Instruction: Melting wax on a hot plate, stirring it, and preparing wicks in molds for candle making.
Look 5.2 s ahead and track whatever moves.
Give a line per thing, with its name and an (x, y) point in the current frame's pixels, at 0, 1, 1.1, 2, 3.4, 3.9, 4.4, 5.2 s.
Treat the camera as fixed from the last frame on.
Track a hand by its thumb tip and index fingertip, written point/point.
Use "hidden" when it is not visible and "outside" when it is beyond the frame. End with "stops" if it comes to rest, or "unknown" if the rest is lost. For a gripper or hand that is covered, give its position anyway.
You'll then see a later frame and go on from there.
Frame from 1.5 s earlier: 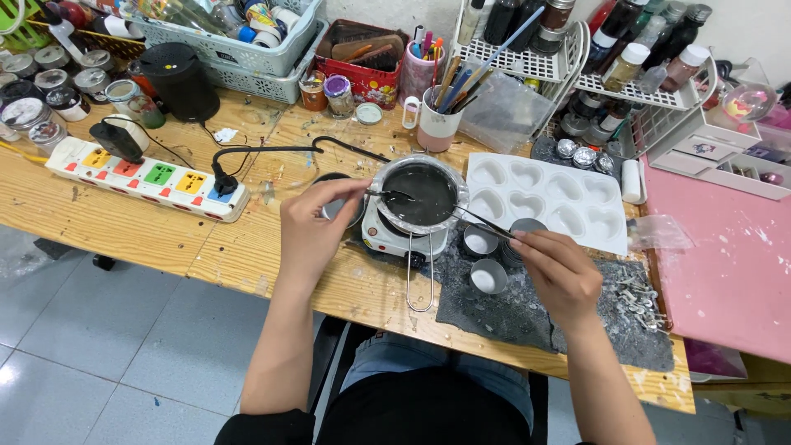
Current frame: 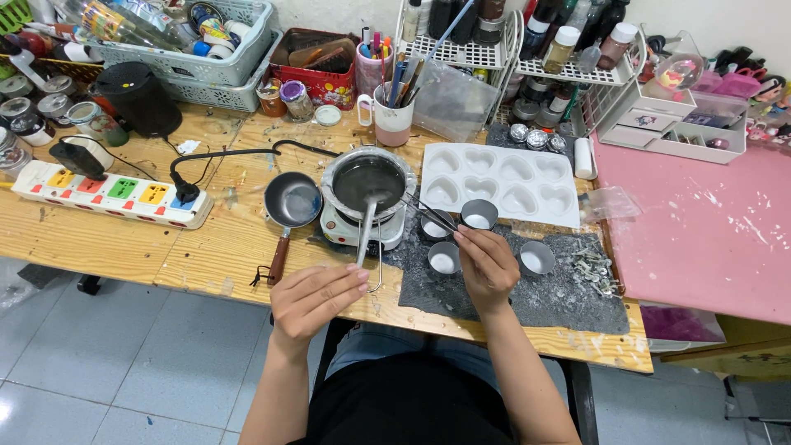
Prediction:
metal spoon: (367, 226) (357, 209) (359, 208) (581, 232) (562, 247) (546, 241) (546, 241) hidden
metal tweezers: (433, 214) (439, 212) (440, 212) (599, 240) (572, 281) (572, 281) hidden hidden
small round metal mold cup: (535, 258) (535, 258) (535, 258) (535, 258) (573, 245) (575, 248) (512, 244) (367, 172)
left hand: (355, 288)/(364, 279) (337, 248)/(332, 250) (342, 246)/(338, 249) (520, 301)/(531, 296) (536, 307)/(538, 305) (540, 311)/(543, 292) (498, 278)/(494, 240) (394, 312)/(417, 267)
right hand: (459, 238)/(458, 233) (459, 237)/(464, 230) (459, 238)/(463, 230) (617, 277)/(624, 272) (583, 257)/(591, 245) (604, 256)/(582, 255) (524, 257)/(515, 261) (382, 194)/(382, 188)

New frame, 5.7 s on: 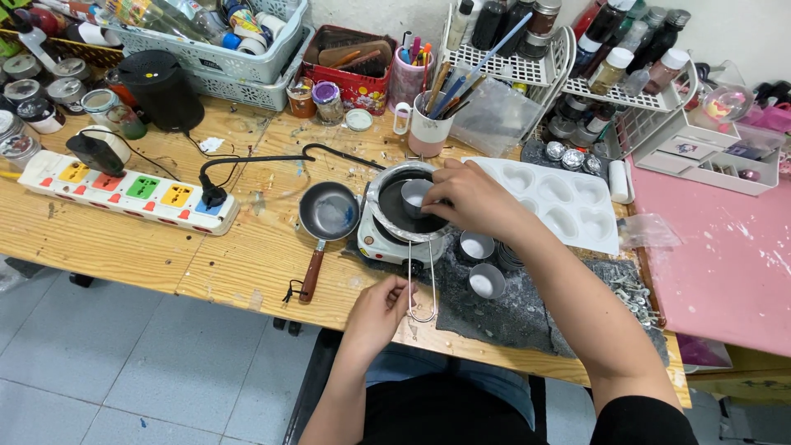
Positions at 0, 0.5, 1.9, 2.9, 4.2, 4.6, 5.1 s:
small round metal mold cup: (418, 197) (426, 179) (408, 203) (424, 181) (408, 199) (412, 191) (406, 194)
left hand: (414, 288)/(413, 291) (410, 288)/(408, 289) (416, 271)/(460, 274) (421, 266)/(431, 280) stops
right hand: (431, 214)/(429, 209) (445, 183)/(446, 182) (427, 216)/(423, 211) (453, 180)/(451, 176) (425, 216)/(426, 212) stops

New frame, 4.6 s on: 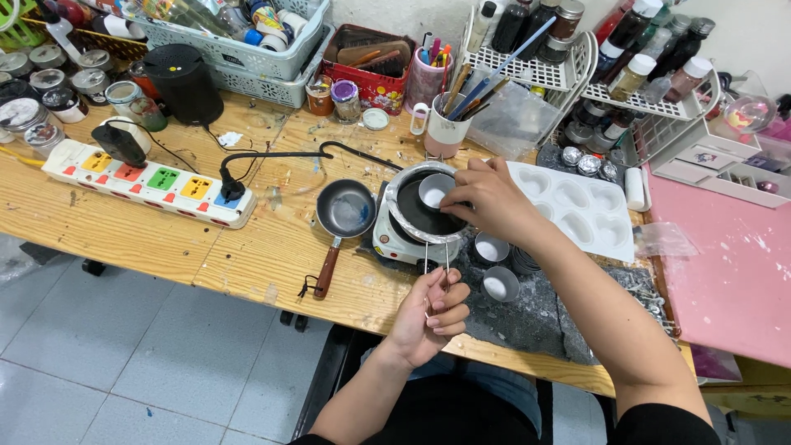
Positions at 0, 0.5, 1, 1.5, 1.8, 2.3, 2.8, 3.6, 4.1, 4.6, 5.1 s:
small round metal mold cup: (436, 192) (431, 195) (433, 191) (455, 185) (470, 175) (469, 208) (473, 203) (482, 194) (474, 211) (483, 205) (492, 200)
right hand: (449, 218)/(447, 212) (448, 215)/(444, 212) (449, 213)/(445, 208) (479, 189)/(477, 188) (501, 173)/(494, 175) (490, 224)/(488, 215) (494, 223)/(492, 213) (499, 214)/(496, 209) (496, 234)/(487, 226) (499, 230)/(492, 220) (524, 203)/(515, 200)

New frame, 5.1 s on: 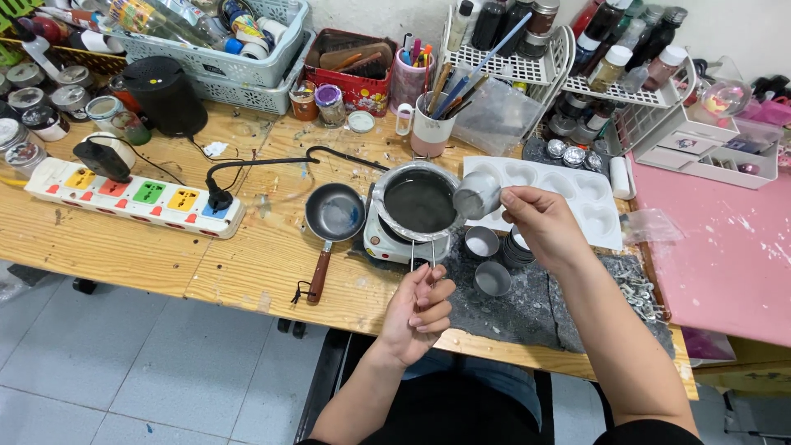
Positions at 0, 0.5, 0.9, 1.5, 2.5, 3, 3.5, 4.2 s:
small round metal mold cup: (477, 195) (522, 235) (536, 283) (534, 277) (538, 281) stops
left hand: (425, 266)/(432, 279) (424, 268)/(437, 277) (423, 270)/(442, 277) (417, 272)/(442, 274) (420, 275)/(447, 276) (420, 275)/(450, 278) (382, 264)/(403, 272) (420, 276)/(404, 275)
right hand: (509, 197)/(500, 195) (535, 254)/(535, 242) (534, 306)/(534, 298) (516, 298)/(518, 290) (538, 299)/(548, 291) (528, 298)/(539, 288) (493, 307)/(499, 301) (464, 326)/(473, 314)

